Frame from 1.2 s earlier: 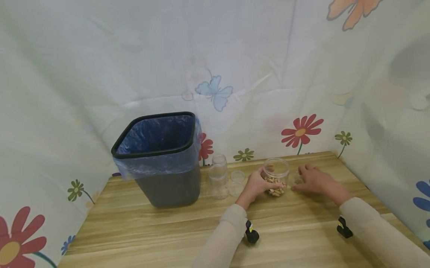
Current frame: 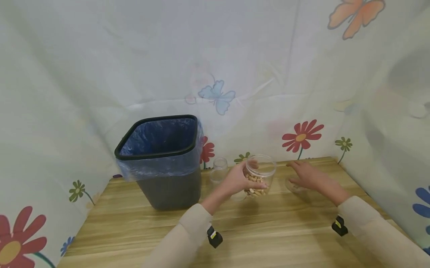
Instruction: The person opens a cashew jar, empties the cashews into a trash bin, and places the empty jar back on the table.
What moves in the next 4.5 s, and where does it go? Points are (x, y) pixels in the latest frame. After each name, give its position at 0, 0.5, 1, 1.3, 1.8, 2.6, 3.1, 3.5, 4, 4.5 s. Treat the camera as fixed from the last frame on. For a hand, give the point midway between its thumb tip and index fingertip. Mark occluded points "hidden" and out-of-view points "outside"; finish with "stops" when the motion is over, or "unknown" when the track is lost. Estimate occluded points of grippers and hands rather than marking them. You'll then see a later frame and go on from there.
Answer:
clear plastic cashew jar: (259, 176) (248, 177) (225, 175) (210, 174) (191, 169) (155, 151) (137, 133) (140, 124) (147, 115) (146, 112)
left hand: (258, 173) (247, 175) (225, 173) (211, 171) (193, 166) (157, 145) (140, 127) (143, 118) (150, 111) (148, 110)
right hand: (281, 171) (269, 168) (252, 162) (242, 158) (223, 155) (194, 141) (193, 141) (193, 141) (189, 137) (191, 139)

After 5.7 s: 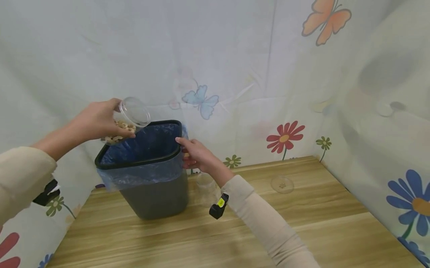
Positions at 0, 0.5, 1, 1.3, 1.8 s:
clear plastic cashew jar: (127, 120) (133, 124) (135, 126) (135, 131) hidden
left hand: (130, 120) (134, 125) (136, 128) (135, 133) unknown

